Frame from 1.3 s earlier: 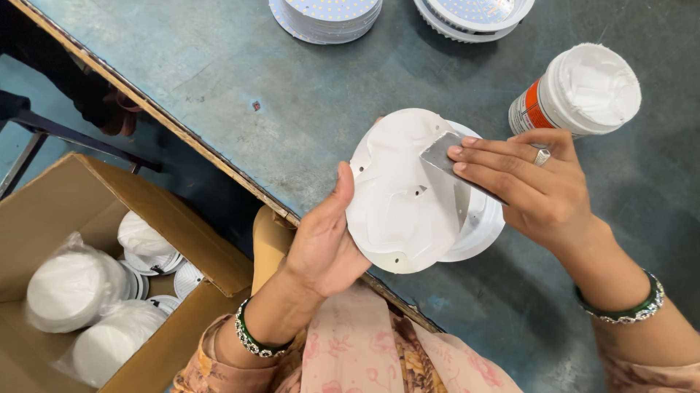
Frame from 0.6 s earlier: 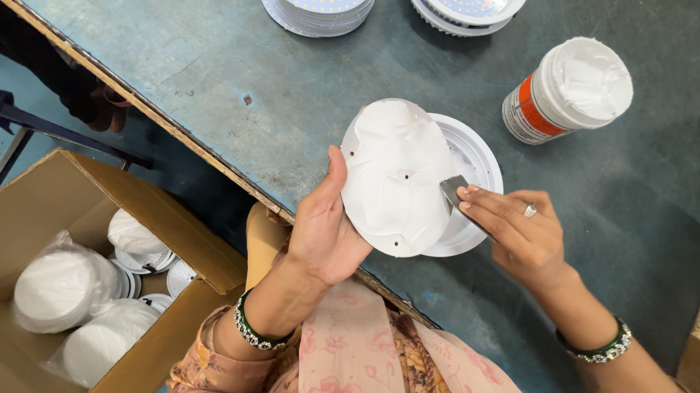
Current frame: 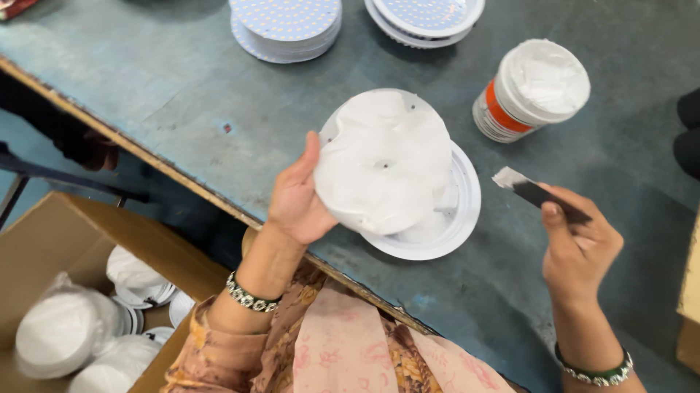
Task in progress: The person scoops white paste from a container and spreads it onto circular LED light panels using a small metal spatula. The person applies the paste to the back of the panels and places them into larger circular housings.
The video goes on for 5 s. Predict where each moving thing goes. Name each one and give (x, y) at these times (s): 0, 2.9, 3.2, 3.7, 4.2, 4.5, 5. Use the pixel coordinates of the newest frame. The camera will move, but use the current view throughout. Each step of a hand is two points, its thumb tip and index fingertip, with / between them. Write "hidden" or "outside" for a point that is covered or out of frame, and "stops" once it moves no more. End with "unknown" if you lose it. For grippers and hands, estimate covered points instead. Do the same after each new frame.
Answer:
small metal spatula: (533, 192) (539, 203) (530, 213) (531, 207) (532, 208) (530, 209) (527, 211)
round LED panel: (384, 163) (421, 201) (421, 201) (421, 201) (421, 201) (421, 201) (415, 199)
white circular housing: (427, 213) (427, 213) (427, 213) (427, 213) (427, 213) (427, 213) (434, 197)
colorful floral cloth: (15, 8) (226, 69) (236, 103) (254, 134) (294, 114) (305, 109) (237, 75)
left hand: (311, 131)/(371, 130) (225, 75)/(205, 71) (235, 101)/(237, 103) (249, 120)/(246, 136) (286, 136)/(284, 117) (240, 100)/(242, 87) (371, 173)/(357, 157)
right hand: (546, 203)/(547, 194) (534, 197)/(529, 192) (544, 209)/(537, 201) (536, 193)/(528, 188) (548, 204)/(541, 195) (551, 213)/(546, 206) (547, 211)/(539, 206)

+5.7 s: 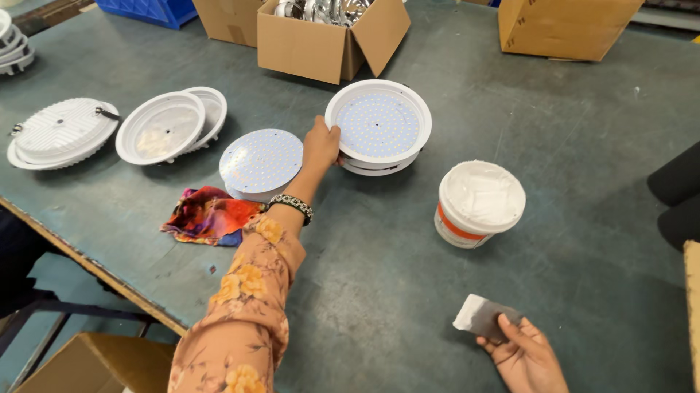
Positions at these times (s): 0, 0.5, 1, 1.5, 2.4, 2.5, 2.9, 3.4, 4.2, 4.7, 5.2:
small metal spatula: (485, 318) (516, 322) (519, 321) (498, 321) (496, 183) (496, 181) (496, 178) (495, 190) (546, 182) (515, 206) (354, 292)
white circular housing: (161, 128) (161, 128) (145, 162) (324, 273) (377, 319) (377, 319) (377, 319) (377, 319) (377, 319) (377, 319) (375, 313)
left hand: (335, 124)/(331, 127) (285, 125)/(262, 115) (181, 175)/(174, 168) (299, 328)/(311, 324) (306, 284)/(308, 272) (306, 285)/(309, 271) (312, 284)/(315, 275) (310, 286)/(314, 277) (306, 285)/(311, 275) (312, 282)/(315, 269) (324, 289)/(326, 272)
right hand: (508, 319)/(497, 311) (523, 310)/(515, 302) (541, 326)/(531, 318) (521, 323)/(508, 316) (496, 186)/(487, 179) (497, 183)/(489, 176) (494, 179)/(486, 173) (508, 193)/(490, 188) (562, 189)/(559, 178) (522, 212)/(514, 200) (382, 306)/(360, 295)

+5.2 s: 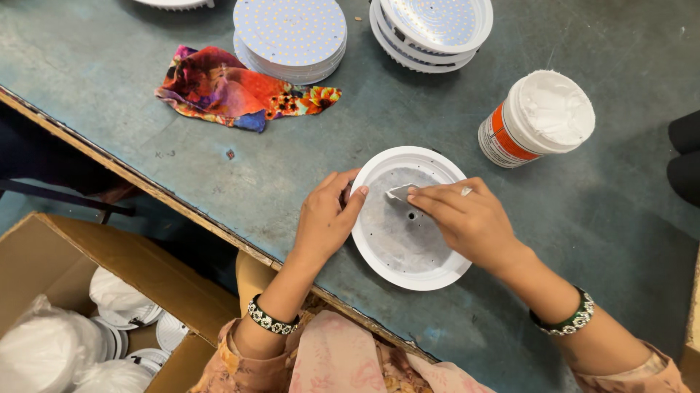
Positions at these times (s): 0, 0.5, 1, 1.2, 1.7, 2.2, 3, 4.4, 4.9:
small metal spatula: (401, 193) (428, 197) (415, 195) (391, 197) (402, 179) (375, 185) (385, 208) (396, 202) (426, 167)
white circular housing: (413, 217) (412, 217) (405, 217) (406, 220) (406, 219) (397, 219) (401, 220) (406, 222) (405, 205)
left hand: (365, 188)/(364, 171) (363, 188)/(363, 169) (356, 184)/(360, 169) (355, 183)/(358, 169) (357, 183)/(358, 170) (343, 177)/(352, 167) (346, 181)/(355, 170) (357, 193)/(358, 179) (365, 192)/(361, 173)
right hand: (430, 211)/(412, 197) (451, 225)/(431, 209) (431, 214)/(419, 198) (413, 205)/(395, 193) (411, 184)/(403, 173) (377, 191)/(376, 184) (404, 218)/(386, 206) (404, 207)/(389, 189) (425, 170)/(420, 157)

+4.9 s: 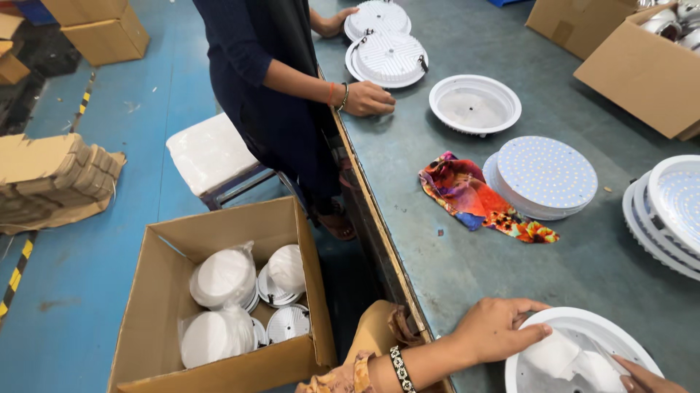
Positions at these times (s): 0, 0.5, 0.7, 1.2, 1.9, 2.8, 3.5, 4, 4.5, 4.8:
small metal spatula: (607, 359) (594, 368) (591, 365) (584, 362) (589, 350) (568, 327) (524, 353) (522, 383) outside outside
white circular housing: (582, 374) (587, 376) (587, 376) (586, 378) (568, 378) (565, 379) (563, 379) (563, 377) (561, 376) (569, 383)
left hand: (547, 331)/(548, 312) (548, 328)/(551, 311) (547, 327)/(549, 311) (545, 327)/(546, 312) (537, 308)/(545, 305) (535, 308)/(544, 302) (534, 310)/(542, 303) (532, 309)/(538, 302) (529, 308)/(536, 301) (533, 310)/(540, 306)
right hand: (605, 362)/(604, 345) (596, 367)/(598, 349) (596, 367)/(598, 349) (596, 378)/(595, 358) (600, 367)/(598, 348) (580, 341)/(582, 333) (541, 382)/(529, 359) outside/(521, 390) outside outside

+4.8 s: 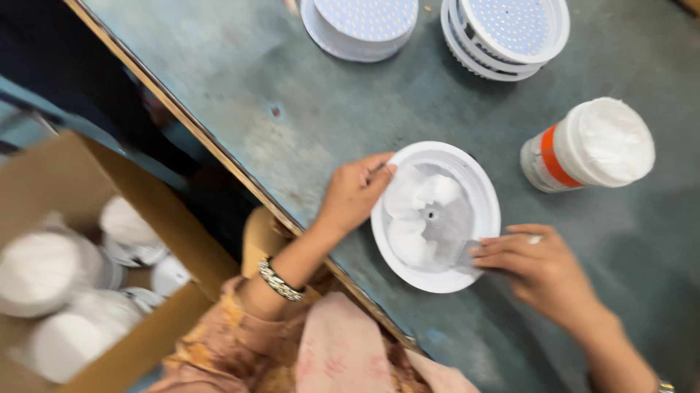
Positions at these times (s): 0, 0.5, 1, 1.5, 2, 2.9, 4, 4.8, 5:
small metal spatula: (467, 254) (634, 133) (644, 130) (631, 151) (694, 161) (460, 175) (468, 195) (470, 194) (458, 175)
white circular housing: (434, 216) (435, 214) (436, 215) (436, 214) (440, 211) stops
right hand: (500, 266)/(476, 255) (652, 140)/(648, 123) (670, 134)/(651, 119) (635, 160)/(626, 139) (699, 156)/(696, 149) (481, 199)/(463, 175) (483, 208)/(467, 190) (485, 210)/(476, 194) (473, 188)/(464, 175)

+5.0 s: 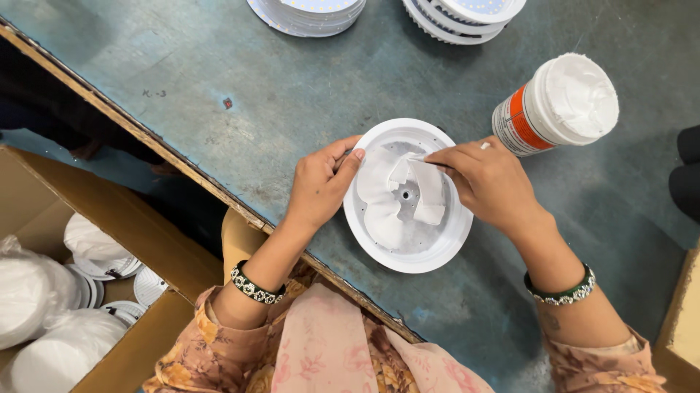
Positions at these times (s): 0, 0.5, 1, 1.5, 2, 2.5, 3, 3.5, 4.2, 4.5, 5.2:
small metal spatula: (424, 160) (423, 236) (401, 153) (383, 176) (411, 173) (424, 239) (411, 239) (437, 220) (449, 187) (412, 170) (385, 196)
white circular housing: (408, 195) (409, 195) (404, 201) (403, 200) (403, 200) (406, 197) (407, 196) (411, 194) (406, 225) stops
left hand: (362, 151)/(366, 138) (360, 152)/(365, 138) (357, 154)/(363, 142) (356, 154)/(363, 141) (357, 152)/(364, 140) (358, 152)/(363, 139) (359, 152)/(362, 139) (356, 152)/(360, 139) (360, 181)/(351, 169) (358, 191)/(351, 178) (354, 192)/(347, 180)
right hand: (442, 173)/(431, 161) (456, 257)/(429, 237) (418, 167)/(408, 157) (410, 190)/(389, 177) (432, 182)/(416, 171) (451, 247)/(430, 233) (439, 249)/(416, 232) (462, 234)/(449, 216) (451, 194)/(443, 177) (429, 194)/(416, 177) (402, 214)/(384, 198)

